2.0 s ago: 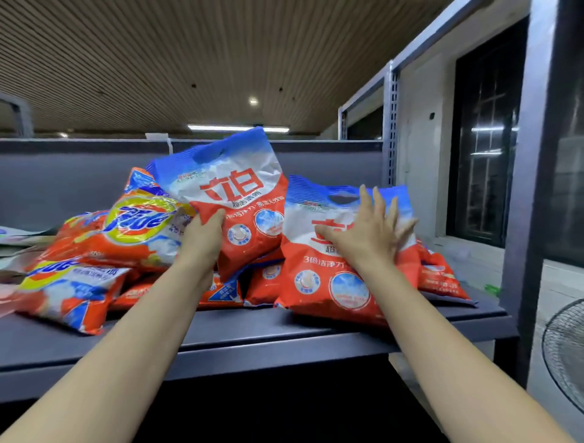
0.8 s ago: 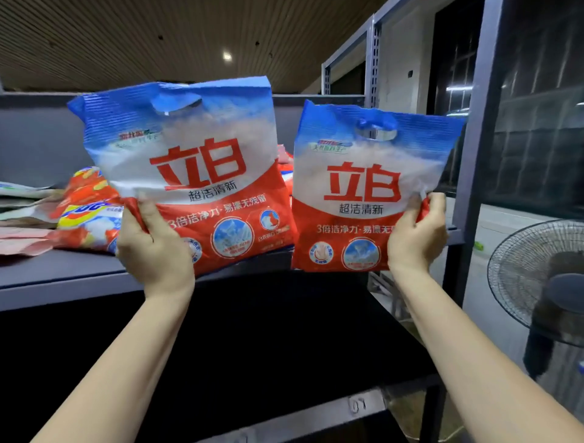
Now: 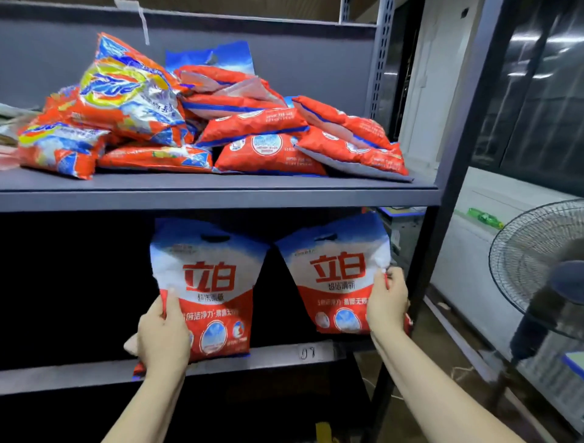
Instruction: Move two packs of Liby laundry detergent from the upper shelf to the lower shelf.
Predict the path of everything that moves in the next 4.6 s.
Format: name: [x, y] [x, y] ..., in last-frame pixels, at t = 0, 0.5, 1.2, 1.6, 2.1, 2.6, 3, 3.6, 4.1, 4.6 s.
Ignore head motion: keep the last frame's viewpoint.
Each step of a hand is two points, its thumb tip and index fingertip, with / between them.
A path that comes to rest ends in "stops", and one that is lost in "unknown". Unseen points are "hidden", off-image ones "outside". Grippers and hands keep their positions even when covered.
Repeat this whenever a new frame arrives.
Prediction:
red, white and blue Liby detergent bag: [206, 288] [234, 258] [254, 238] [255, 236] [256, 233] [255, 234] [256, 235] [265, 233] stops
red, white and blue Liby detergent bag: [339, 276] [332, 260] [323, 237] [320, 231] [319, 229] [318, 229] [317, 230] [325, 236] stops
left hand: [169, 289]/[184, 303] [206, 255]/[208, 257] [233, 237]/[240, 239] [237, 234]/[238, 233] [241, 235]/[230, 233] [276, 271]/[270, 257] [277, 264]/[274, 254] [298, 265]/[294, 264] [263, 124]/[260, 134] [227, 115]/[209, 125]
right hand: [383, 271]/[379, 283] [366, 257]/[361, 257] [350, 236]/[346, 235] [344, 227]/[341, 225] [338, 232]/[352, 225] [326, 265]/[334, 245] [321, 269]/[322, 249] [333, 263]/[336, 256] [355, 137]/[355, 152] [373, 112]/[386, 134]

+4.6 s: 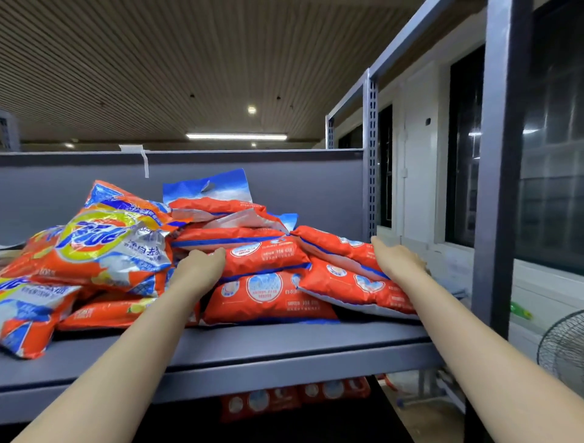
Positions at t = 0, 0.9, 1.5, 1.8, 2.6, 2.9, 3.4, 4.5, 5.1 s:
red, white and blue Liby detergent bag: [212, 204] [215, 196] [227, 174] [216, 164] [214, 253] [145, 326] outside [244, 402] [252, 378]
red, white and blue Liby detergent bag: [339, 251] [346, 227] [359, 204] [367, 198] [410, 247] [431, 322] outside [350, 394] [332, 374]
left hand: [219, 249]/[200, 257] [204, 201]/[203, 203] [230, 176]/[230, 186] [194, 181]/[196, 188] [95, 268]/[112, 265] [8, 387]/[58, 369] outside [190, 417]/[201, 413] [223, 381]/[225, 379]
right hand: [376, 236]/[393, 253] [361, 225]/[368, 227] [382, 208]/[380, 219] [391, 204]/[389, 213] [450, 255]/[436, 260] [472, 329]/[467, 333] outside [370, 392]/[374, 392] [359, 373]/[361, 357]

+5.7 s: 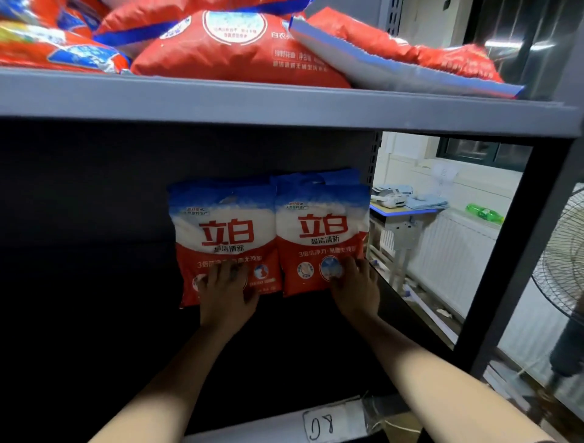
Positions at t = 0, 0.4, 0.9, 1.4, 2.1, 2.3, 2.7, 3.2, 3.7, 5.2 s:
red, white and blue Liby detergent bag: [226, 243] [226, 242] [231, 238] [229, 160] stops
red, white and blue Liby detergent bag: [323, 237] [322, 235] [335, 231] [360, 179] stops
red, white and blue Liby detergent bag: outside outside outside outside outside outside outside outside outside [180, 263]
red, white and blue Liby detergent bag: [401, 57] [401, 57] [401, 57] [401, 57] [377, 75] [374, 85] [372, 91] [378, 90] [393, 45] [467, 250]
left hand: [255, 289]/[244, 263] [255, 286]/[253, 260] [268, 289]/[259, 268] [353, 159]/[308, 201] outside outside outside outside outside outside
right hand: [329, 276]/[343, 252] [328, 292]/[333, 266] [351, 300]/[346, 267] [426, 161]/[400, 171] [429, 46]/[458, 50] [419, 56]/[438, 79] [434, 73]/[433, 79] [440, 55]/[435, 74] outside/[449, 30] outside

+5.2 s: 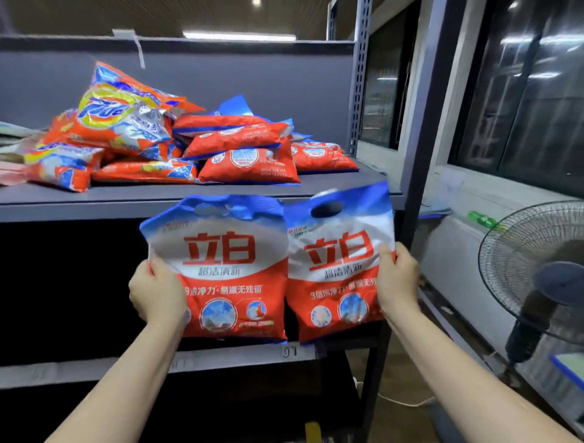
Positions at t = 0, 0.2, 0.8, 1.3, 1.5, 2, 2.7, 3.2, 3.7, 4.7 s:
red, white and blue Liby detergent bag: [221, 265] [218, 295] [230, 274] [245, 256] [247, 258] [247, 255] [248, 253] [245, 257] stops
red, white and blue Liby detergent bag: [341, 263] [332, 291] [321, 264] [318, 253] [318, 253] [314, 251] [312, 248] [305, 242] stops
red, white and blue Liby detergent bag: [219, 121] [219, 121] [219, 121] [219, 121] [219, 121] [219, 121] [219, 121] [219, 121] [219, 121] [223, 108]
left hand: [150, 255]/[166, 271] [156, 295]/[167, 306] [186, 272]/[188, 275] [209, 250]/[211, 254] [226, 250]/[206, 260] [274, 281]/[253, 256] [265, 280]/[259, 277] [255, 229]/[248, 243] [204, 147]/[196, 143] [198, 122]/[180, 125]
right hand: [384, 245]/[375, 256] [372, 276]/[363, 285] [350, 259]/[343, 258] [335, 246]/[339, 247] [330, 251]/[355, 244] [306, 277]/[323, 261] [307, 292]/[313, 275] [306, 242]/[309, 245] [296, 159]/[296, 163] [276, 108]/[279, 114]

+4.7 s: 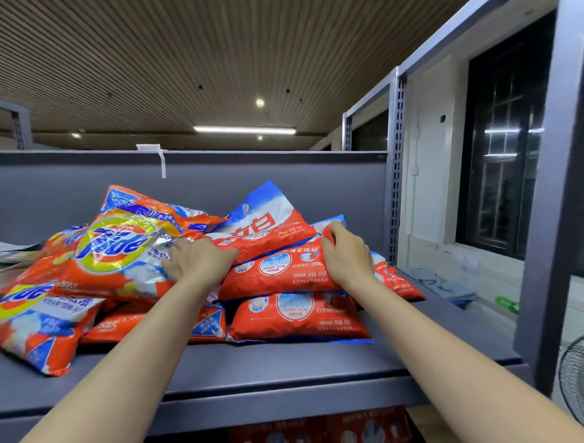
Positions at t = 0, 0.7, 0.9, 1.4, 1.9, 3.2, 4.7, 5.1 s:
red, white and blue Liby detergent bag: [258, 228] [300, 239] [300, 235] [296, 232] [267, 302] outside [271, 421] [275, 427]
red, white and blue Liby detergent bag: [283, 269] [338, 285] [351, 291] [371, 302] [456, 326] outside [366, 410] [370, 415]
left hand: [229, 249]/[204, 249] [273, 240]/[272, 253] [279, 251]/[276, 249] [252, 263]/[260, 257] [161, 354]/[175, 350] outside outside/[298, 442] outside
right hand: [329, 235]/[333, 241] [390, 258]/[399, 267] [401, 277]/[407, 277] [401, 276]/[393, 263] [505, 301]/[497, 320] [437, 442]/[430, 434] outside/[382, 423] outside

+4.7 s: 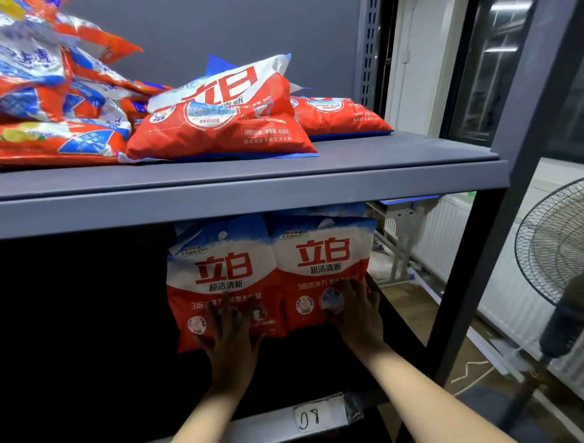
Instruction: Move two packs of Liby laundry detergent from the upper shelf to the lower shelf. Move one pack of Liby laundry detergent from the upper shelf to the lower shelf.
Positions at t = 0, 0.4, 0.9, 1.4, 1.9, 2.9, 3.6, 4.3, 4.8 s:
red, white and blue Liby detergent bag: [219, 119] [219, 119] [219, 119] [219, 119] [227, 117] [210, 72] [134, 10] [196, 337] [203, 312]
red, white and blue Liby detergent bag: [335, 117] [335, 117] [335, 117] [335, 117] [323, 108] [372, 23] outside [395, 305] [347, 292]
left hand: [268, 328]/[252, 296] [257, 321]/[249, 300] [255, 320]/[241, 308] [162, 61]/[162, 87] [181, 97]/[155, 121] [147, 68]/[147, 64] outside [94, 332]/[109, 354] [147, 298]/[151, 302]
right hand: [323, 308]/[338, 275] [327, 319]/[330, 292] [341, 319]/[335, 285] [374, 79]/[372, 107] [341, 98]/[357, 98] outside/[398, 3] outside [483, 304]/[482, 303] [401, 291]/[395, 285]

